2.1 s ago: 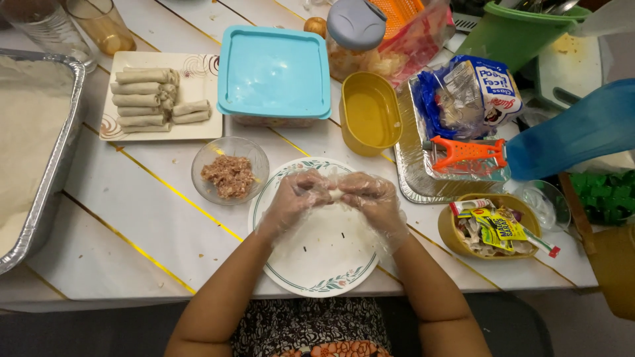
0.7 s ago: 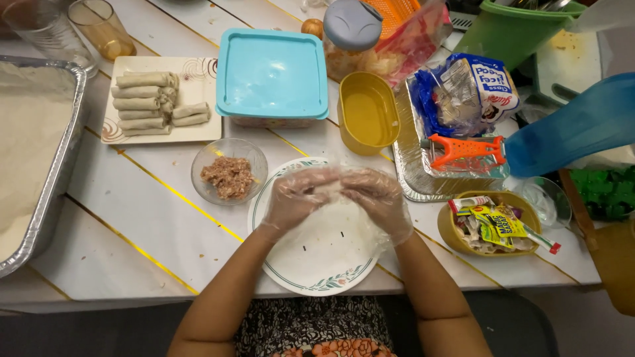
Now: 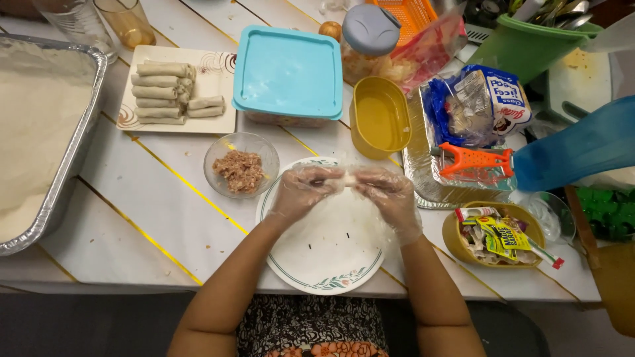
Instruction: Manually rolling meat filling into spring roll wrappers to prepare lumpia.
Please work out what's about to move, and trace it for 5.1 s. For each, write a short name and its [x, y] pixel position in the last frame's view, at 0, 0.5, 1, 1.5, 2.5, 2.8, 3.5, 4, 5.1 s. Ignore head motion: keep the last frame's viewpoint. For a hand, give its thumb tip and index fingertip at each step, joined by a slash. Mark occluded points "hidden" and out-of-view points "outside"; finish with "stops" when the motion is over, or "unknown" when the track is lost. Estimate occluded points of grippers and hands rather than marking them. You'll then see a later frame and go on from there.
rolled lumpia: [345, 181] [345, 183] [274, 151] hidden hidden hidden [203, 116] stops
thin spring roll wrapper: hidden hidden hidden hidden hidden hidden outside outside [322, 235]
left hand: [342, 191]/[340, 176] [342, 193]/[337, 180] [122, 120]/[107, 99] [127, 120]/[93, 98] [128, 125]/[97, 105] [118, 125]/[79, 103] [70, 131]/[31, 116] [130, 123]/[103, 109] [291, 219]/[293, 208]
right hand: [350, 189]/[356, 175] [351, 194]/[354, 183] [294, 155]/[288, 144] [204, 104]/[201, 104] [215, 110]/[214, 105] [133, 104]/[136, 100] outside outside [369, 206]/[378, 191]

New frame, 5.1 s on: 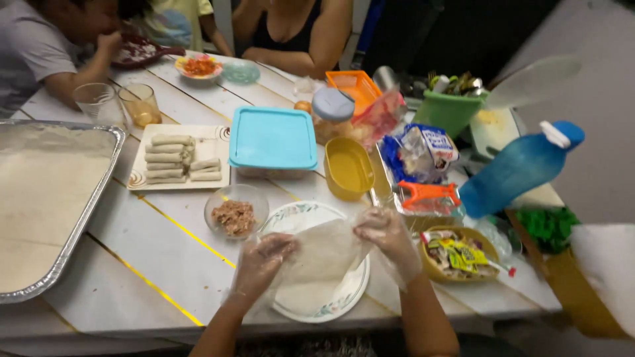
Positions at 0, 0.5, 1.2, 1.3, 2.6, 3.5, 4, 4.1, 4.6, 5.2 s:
thin spring roll wrapper: [319, 260] [324, 252] [333, 251] [334, 249] [326, 246] [329, 228] [332, 254] [332, 256] [321, 248] [312, 235]
left hand: [292, 249]/[293, 240] [320, 216]/[319, 219] [322, 232]/[326, 231] [323, 232]/[326, 232] [324, 245]/[322, 241] [317, 223]/[314, 219] [323, 230]/[322, 226] [320, 227]/[319, 229] [313, 222]/[317, 220] [291, 215]/[291, 215]
right hand: [356, 230]/[361, 217] [347, 221]/[349, 229] [351, 224]/[351, 232] [352, 224]/[351, 232] [344, 240]/[338, 206] [358, 219]/[365, 208] [351, 221]/[351, 223] [354, 216]/[352, 221] [408, 97]/[410, 82] [335, 193]/[336, 200]

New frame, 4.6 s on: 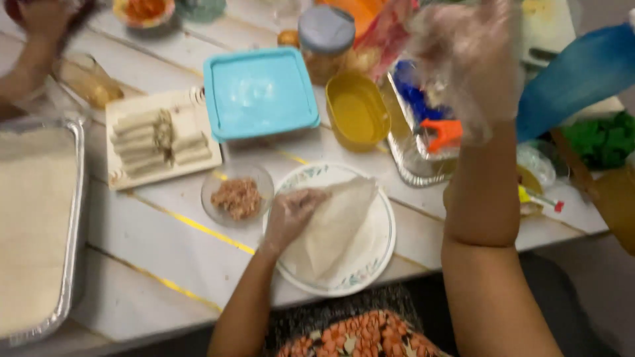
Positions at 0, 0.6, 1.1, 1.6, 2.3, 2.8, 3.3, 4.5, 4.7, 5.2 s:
thin spring roll wrapper: [335, 224] [323, 213] [322, 218] [329, 228] [335, 236] [330, 233] [326, 227] [317, 238] [318, 233] [313, 238]
left hand: [320, 196]/[326, 191] [295, 188]/[294, 188] [298, 191]/[299, 191] [310, 224]/[305, 203] [310, 273]/[307, 285] [302, 287]/[299, 293] [304, 271]/[321, 261] [316, 262]/[319, 269] [320, 258]/[320, 265] [332, 256]/[318, 260]
right hand: [442, 17]/outside [343, 164]/[345, 171] [345, 166]/[348, 172] [344, 196]/[343, 188] [378, 255]/[371, 249] [369, 232]/[365, 233] [356, 250]/[354, 241] [347, 251]/[346, 250] [348, 250]/[349, 243] [356, 288]/[343, 263]

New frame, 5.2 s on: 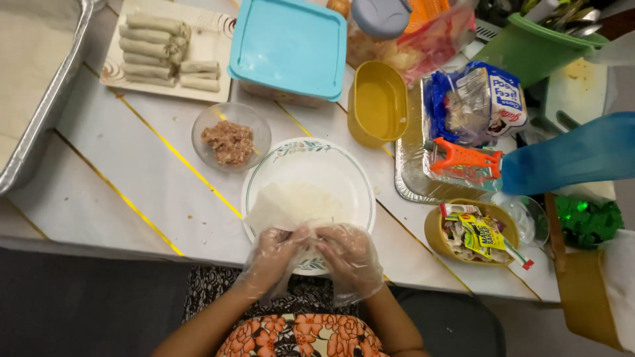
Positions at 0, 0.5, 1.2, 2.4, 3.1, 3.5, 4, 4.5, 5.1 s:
thin spring roll wrapper: [296, 210] [299, 212] [300, 209] [308, 225] [308, 232] [313, 236] [314, 238] [326, 239] [344, 225]
left hand: [308, 233]/[292, 235] [307, 230]/[298, 241] [301, 229]/[302, 248] [294, 235]/[293, 215] [310, 237]/[298, 225] [297, 238]/[290, 233] [301, 232]/[290, 220] [277, 229]/[273, 223] [243, 223]/[242, 217]
right hand: [319, 272]/[318, 242] [321, 238]/[313, 235] [317, 237]/[312, 233] [303, 239]/[304, 231] [300, 238]/[302, 235] [312, 232]/[313, 233] [313, 234]/[315, 234] [329, 226]/[336, 233] [370, 209]/[372, 215]

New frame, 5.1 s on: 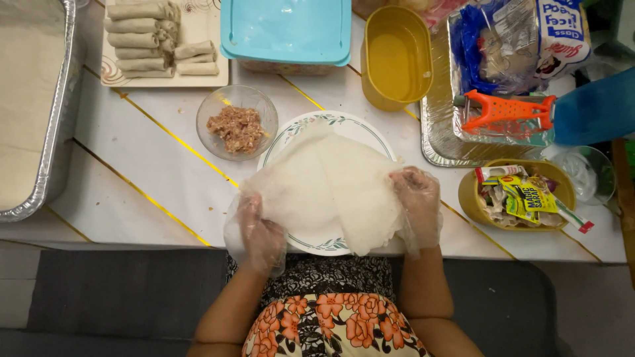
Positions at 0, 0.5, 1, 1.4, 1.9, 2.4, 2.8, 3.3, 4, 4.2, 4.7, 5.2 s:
thin spring roll wrapper: [359, 193] [382, 192] [375, 197] [339, 222] [331, 175] [337, 167] [332, 163] stops
thin spring roll wrapper: [290, 193] [233, 158] outside [9, 97] stops
left hand: [257, 200]/[257, 194] [161, 174]/[169, 158] outside [212, 210]/[247, 156] [304, 165]/[296, 137] [300, 162]/[281, 122] [306, 169]/[312, 160] [284, 169]/[279, 171] [255, 171]/[264, 174] [253, 167]/[259, 177] [267, 165]/[260, 174] [262, 168]/[259, 179]
right hand: [387, 174]/[390, 179] [424, 179]/[422, 175] [411, 178]/[414, 178] [353, 187]/[351, 178] [358, 168]/[356, 131] [366, 159]/[365, 136] [365, 136]/[362, 125] [244, 117]/[236, 107] [221, 109]/[213, 95] [235, 126]/[224, 106] [227, 104]/[218, 94] [224, 118]/[222, 117]

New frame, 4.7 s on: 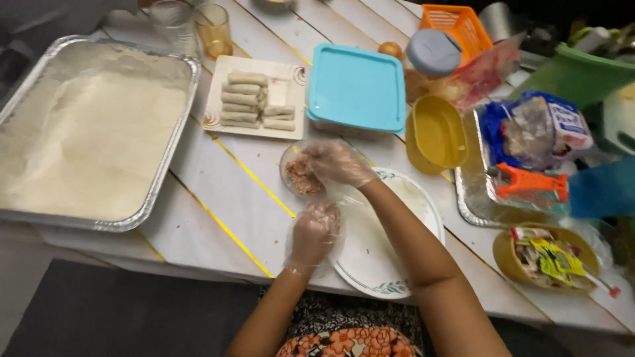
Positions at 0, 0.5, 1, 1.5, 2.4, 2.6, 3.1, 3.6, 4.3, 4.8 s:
thin spring roll wrapper: [382, 218] [382, 218] [382, 218] [382, 218] [382, 218] [382, 218] [381, 213] [382, 212] [391, 209] [387, 201]
small portion of meat filling: hidden hidden hidden [309, 156] [423, 171] [417, 177] [413, 196] [420, 200] [419, 202] [376, 220]
left hand: [340, 211]/[331, 218] [332, 214]/[328, 223] [329, 215]/[326, 221] [324, 211]/[321, 219] [361, 203]/[357, 201] [347, 214]/[345, 209] [348, 191]/[344, 187] [347, 191]/[347, 185] [366, 172]/[365, 170] [349, 225]/[352, 215]
right hand: [310, 158]/[303, 150] [303, 169]/[298, 168] [305, 167]/[299, 165] [310, 166]/[300, 155] [429, 179]/[434, 154] [426, 187]/[433, 161] [421, 196]/[422, 182] [429, 204]/[429, 189] [428, 206]/[428, 189] [390, 224]/[390, 207]

